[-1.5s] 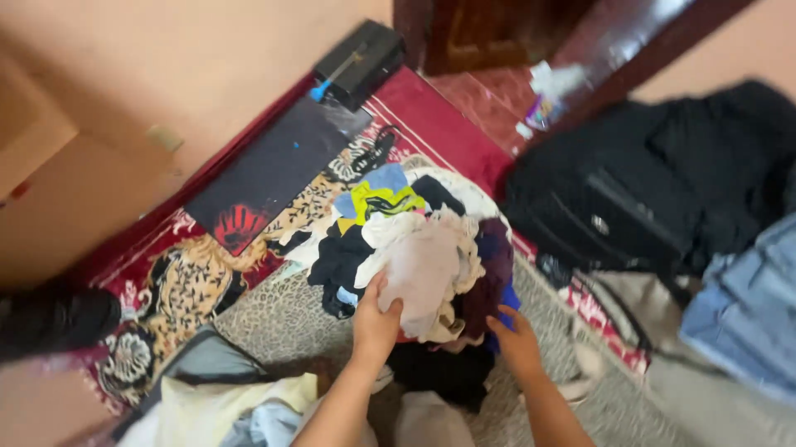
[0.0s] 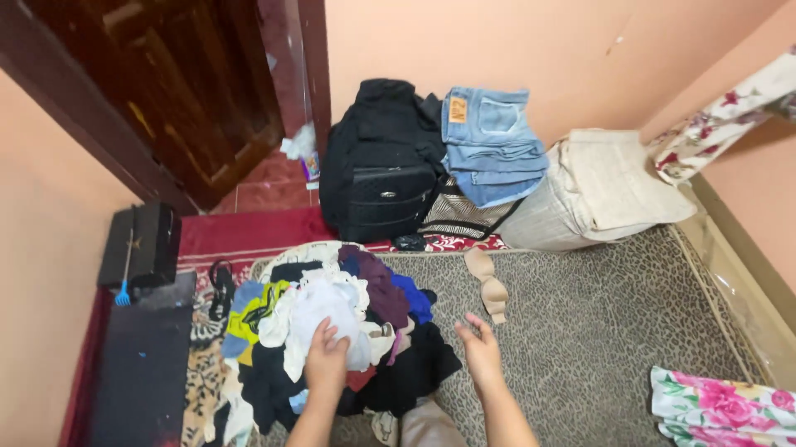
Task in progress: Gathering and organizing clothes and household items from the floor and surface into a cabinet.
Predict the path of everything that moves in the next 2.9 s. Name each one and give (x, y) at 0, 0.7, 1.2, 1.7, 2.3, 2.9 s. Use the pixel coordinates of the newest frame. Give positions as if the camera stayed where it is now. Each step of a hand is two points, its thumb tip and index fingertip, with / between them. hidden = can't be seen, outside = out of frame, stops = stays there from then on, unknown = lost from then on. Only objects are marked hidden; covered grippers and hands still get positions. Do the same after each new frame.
left hand: (348, 339)/(330, 319) (428, 310)/(422, 289) (479, 237)/(466, 224) (473, 234)/(453, 224) outside unknown
right hand: (459, 326)/(467, 317) (569, 338)/(572, 330) (578, 217)/(575, 212) (555, 180)/(546, 178) (360, 265)/(347, 258) unknown

